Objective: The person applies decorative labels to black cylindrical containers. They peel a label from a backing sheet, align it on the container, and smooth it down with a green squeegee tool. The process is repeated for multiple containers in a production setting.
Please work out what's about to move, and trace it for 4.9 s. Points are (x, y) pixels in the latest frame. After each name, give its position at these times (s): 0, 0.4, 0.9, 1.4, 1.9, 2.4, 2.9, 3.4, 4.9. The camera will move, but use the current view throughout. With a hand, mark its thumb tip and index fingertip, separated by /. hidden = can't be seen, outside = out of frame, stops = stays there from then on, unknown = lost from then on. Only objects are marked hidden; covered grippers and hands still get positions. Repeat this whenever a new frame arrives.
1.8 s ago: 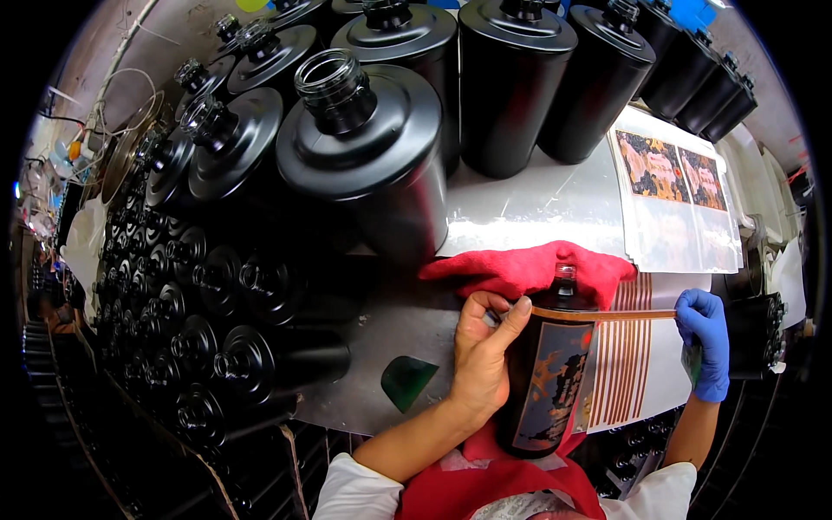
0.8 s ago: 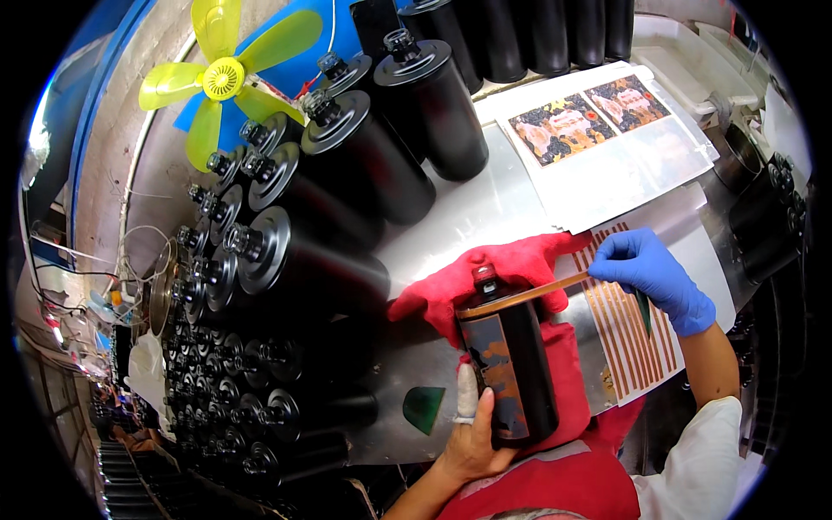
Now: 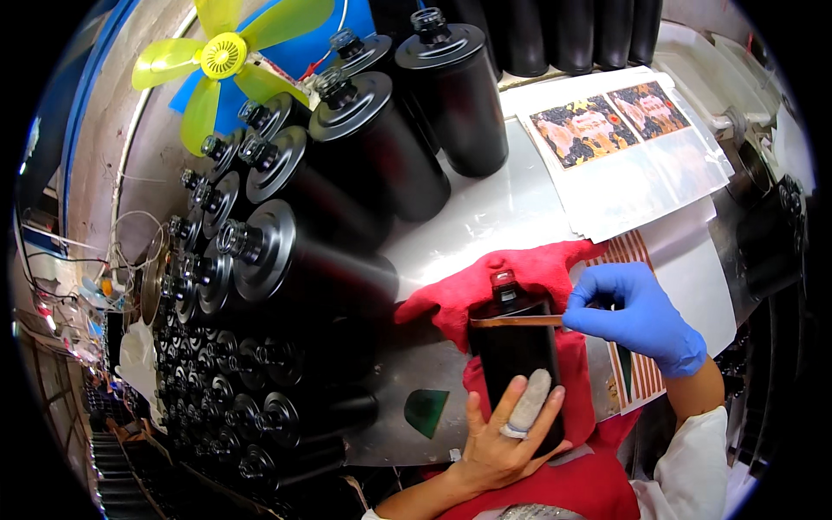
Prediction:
black bottle with decorative label: (519, 367) (521, 365) (525, 363) (529, 362) (535, 355) (521, 368) (517, 356) (520, 384) (515, 371)
thin gold decal strip: (517, 321) (513, 317) (503, 317) (504, 324) (520, 314) (509, 318) (511, 320) (501, 317) (507, 312)
green squeegee card: (625, 367) (610, 353) (591, 368) (595, 380) (612, 352) (607, 375) hidden hidden (581, 321)
left hand: (566, 443)/(553, 394) (562, 456)/(537, 400) (546, 438)/(560, 399) (554, 423)/(572, 389) (564, 419)/(580, 386) (538, 460)/(496, 390) (499, 322)/(443, 275) (510, 320)/(438, 269) (527, 442)/(491, 404)
right hand: (567, 319)/(569, 318) (554, 305)/(558, 307) (538, 314)/(545, 312) (538, 332)/(545, 328) (556, 305)/(564, 303) (572, 338)/(577, 337) (514, 412)/(522, 404) (551, 353)/(550, 355) (581, 306)/(585, 271)

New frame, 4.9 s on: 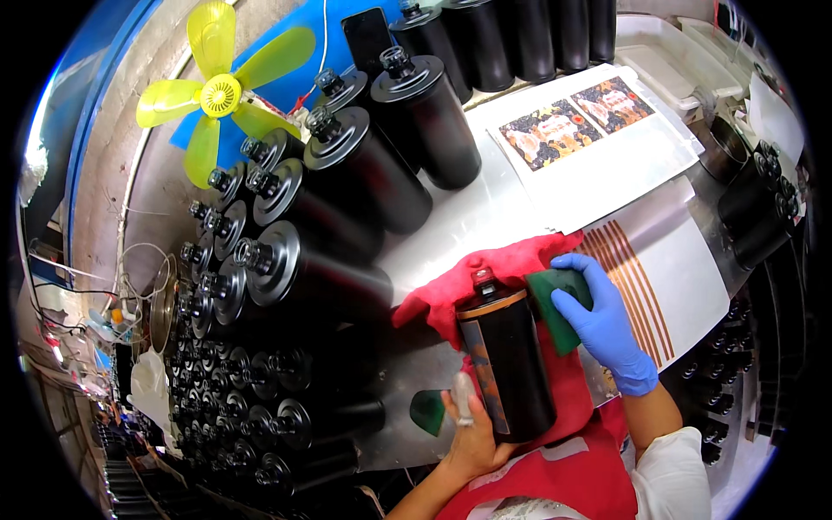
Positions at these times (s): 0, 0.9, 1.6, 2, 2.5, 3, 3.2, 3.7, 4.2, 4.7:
thin gold decal strip: (491, 307) (487, 308) (490, 304) (476, 299) (492, 296) stops
thin gold decal strip: (651, 286) (651, 286) (651, 286) (651, 286) (687, 340) (619, 494) (585, 447) (584, 409) (591, 405) (585, 402)
green squeegee card: (559, 307) (545, 308) (565, 329) (641, 372) (704, 409) (714, 471) (702, 415) (691, 379) (692, 376) (677, 373)
left hand: (527, 430)/(486, 393) (541, 435)/(499, 384) (528, 432)/(483, 379) (511, 425)/(457, 378) (538, 445)/(473, 380) (599, 487)/(586, 485) (509, 467)/(508, 467) (511, 435)/(502, 438) (529, 436)/(480, 382) (514, 437)/(464, 376)
right hand: (557, 293)/(558, 262) (542, 295)/(543, 266) (570, 320)/(570, 294) (678, 356)/(675, 363) (708, 357)/(701, 361) (689, 445)/(698, 435) (678, 385)/(680, 384) (666, 346)/(669, 349) (666, 346)/(670, 350) (653, 341)/(656, 344)

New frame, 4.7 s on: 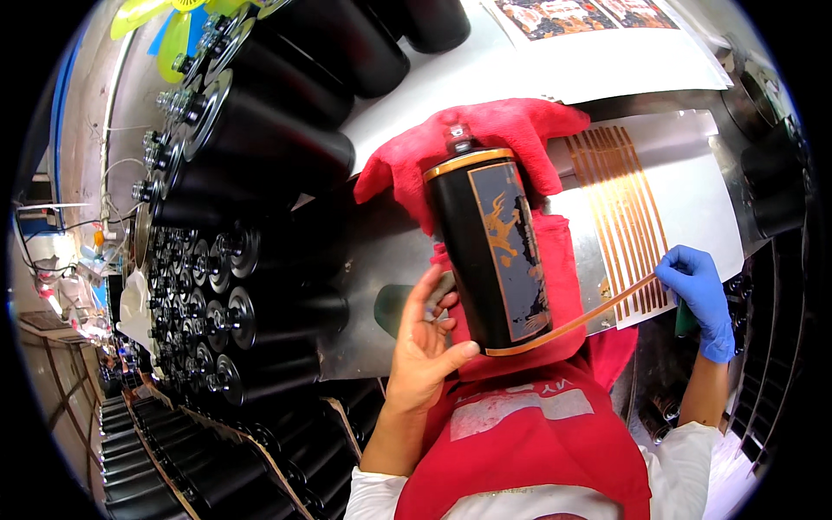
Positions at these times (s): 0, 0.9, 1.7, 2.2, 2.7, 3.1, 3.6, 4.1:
black bottle with decorative label: (489, 247) (483, 233) (483, 248) (472, 252) (481, 250) (482, 249) (490, 244) (491, 240)
thin gold decal strip: (468, 159) (473, 159) (465, 161) (452, 164) (463, 159) (462, 161) (472, 159) (474, 158)
thin gold decal strip: (578, 321) (560, 327) (540, 353) (570, 332) (578, 336) (575, 336) (554, 333) (549, 342)
green squeegee card: (684, 318) (636, 343) (662, 347) (679, 350) (686, 356) (679, 350) (641, 344) (634, 363)
left hand: (485, 353)/(433, 269) (521, 322)/(541, 286) (514, 356)/(475, 289) (527, 366)/(437, 261) (503, 344)/(445, 258) (516, 350)/(442, 255) (534, 338)/(488, 266) (530, 339)/(517, 273)
right hand: (661, 271)/(664, 276) (606, 303)/(612, 303) (603, 348)/(613, 343) (663, 299)/(667, 296) (670, 304)/(675, 304) (658, 301)/(662, 300) (613, 298)/(619, 299) (605, 316)/(612, 315)

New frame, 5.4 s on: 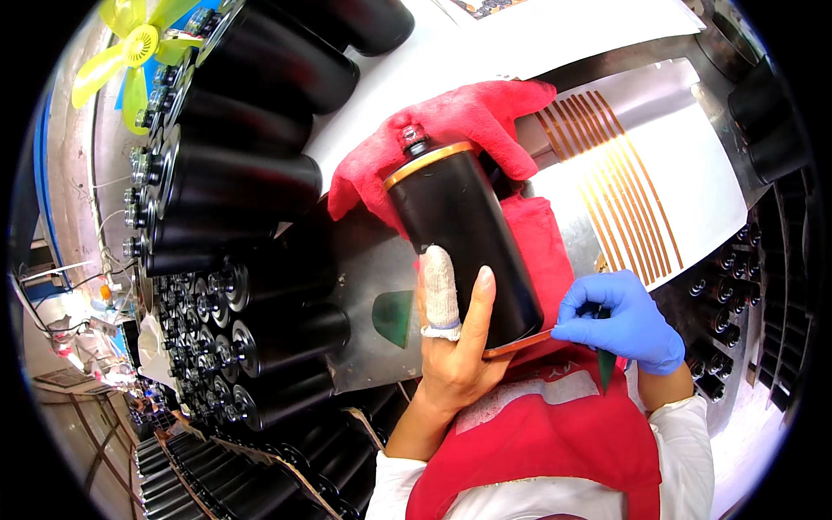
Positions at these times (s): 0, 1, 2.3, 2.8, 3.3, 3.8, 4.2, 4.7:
thin gold decal strip: (519, 344) (521, 350) (523, 344) (507, 350) (519, 342) (512, 345) (497, 347) (520, 335)
green squeegee card: (606, 364) (612, 379) (597, 349) (590, 368) (586, 368) (582, 377) (581, 375) (537, 376)
left hand: (527, 330)/(484, 270) (488, 352)/(435, 265) (528, 332)/(481, 270) (502, 370)/(427, 276) (511, 345)/(419, 267) (494, 358)/(423, 265) (522, 336)/(435, 266) (528, 326)/(427, 257)
right hand: (556, 332)/(562, 325) (563, 352)/(571, 341) (551, 315)/(556, 311) (544, 331)/(550, 328) (537, 329)/(549, 328) (539, 341)/(549, 331) (543, 330)/(552, 325) (534, 378)/(534, 347)

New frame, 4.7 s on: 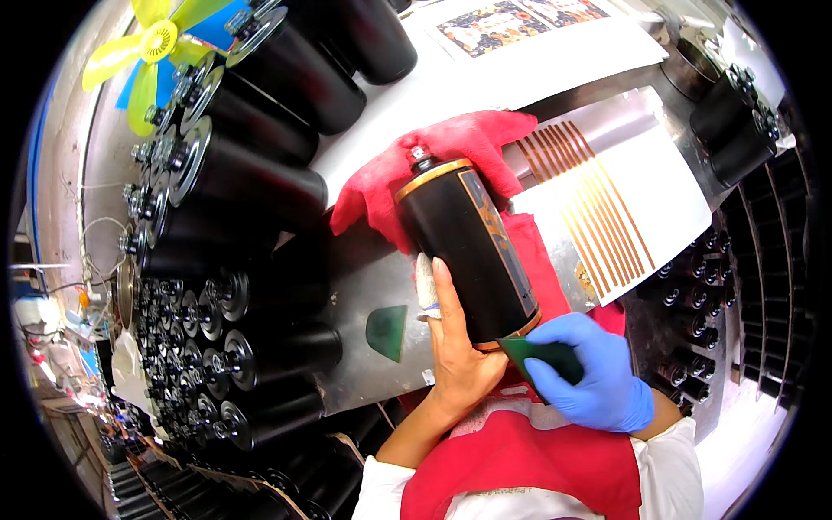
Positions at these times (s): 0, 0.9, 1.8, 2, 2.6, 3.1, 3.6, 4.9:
thin gold decal strip: (517, 333) (522, 333) (497, 345) (492, 348) (492, 347) (500, 345) (495, 347) (501, 342)
green squeegee card: (539, 363) (564, 329) (534, 350) (555, 348) (553, 341) (547, 347) (540, 351) (551, 350)
left hand: (521, 328)/(431, 263) (506, 332)/(422, 263) (510, 323)/(482, 253) (498, 337)/(426, 278) (494, 337)/(422, 277) (506, 328)/(486, 271) (502, 335)/(474, 269) (507, 325)/(442, 276)
right hand: (536, 367)/(535, 335) (558, 318)/(555, 290) (531, 358)/(536, 324) (551, 339)/(555, 309) (548, 332)/(552, 303) (542, 340)/(542, 311) (537, 343)/(537, 316) (548, 340)/(551, 311)

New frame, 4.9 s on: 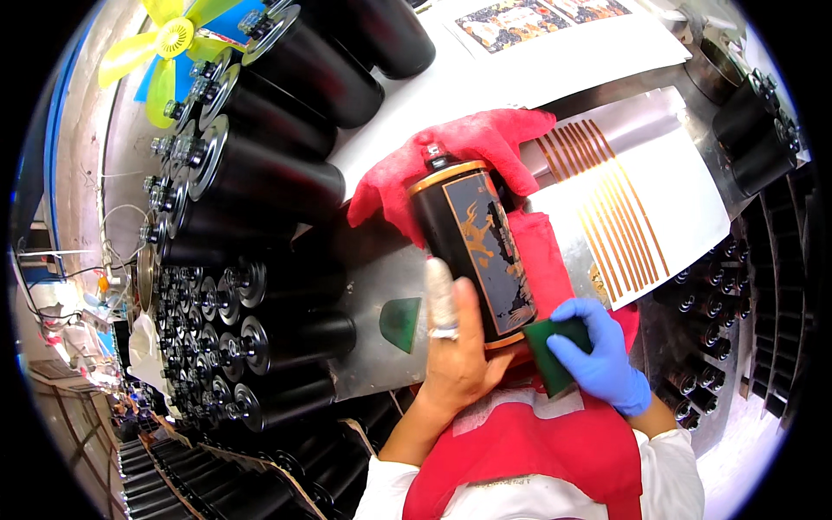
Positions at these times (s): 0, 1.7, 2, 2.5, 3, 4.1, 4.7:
thin gold decal strip: (447, 173) (455, 192) (456, 184) (446, 174) (443, 174) (443, 179) (454, 179)
thin gold decal strip: (506, 341) (499, 347) (498, 345) (496, 338) (487, 339) (490, 347) (496, 346)
green squeegee card: (556, 351) (563, 303) (567, 307) (568, 316) (564, 333) (586, 306) (576, 331)
left hand: (515, 324)/(449, 275) (468, 281)/(432, 216) (473, 277)/(431, 206) (445, 286)/(416, 216) (455, 282)/(413, 209) (457, 314)/(398, 238) (462, 288)/(430, 214)
right hand: (554, 341)/(559, 312) (518, 296)/(525, 253) (523, 308)/(517, 251) (520, 289)/(529, 268) (517, 320)/(525, 278) (536, 274)/(538, 262) (536, 309)/(538, 271)

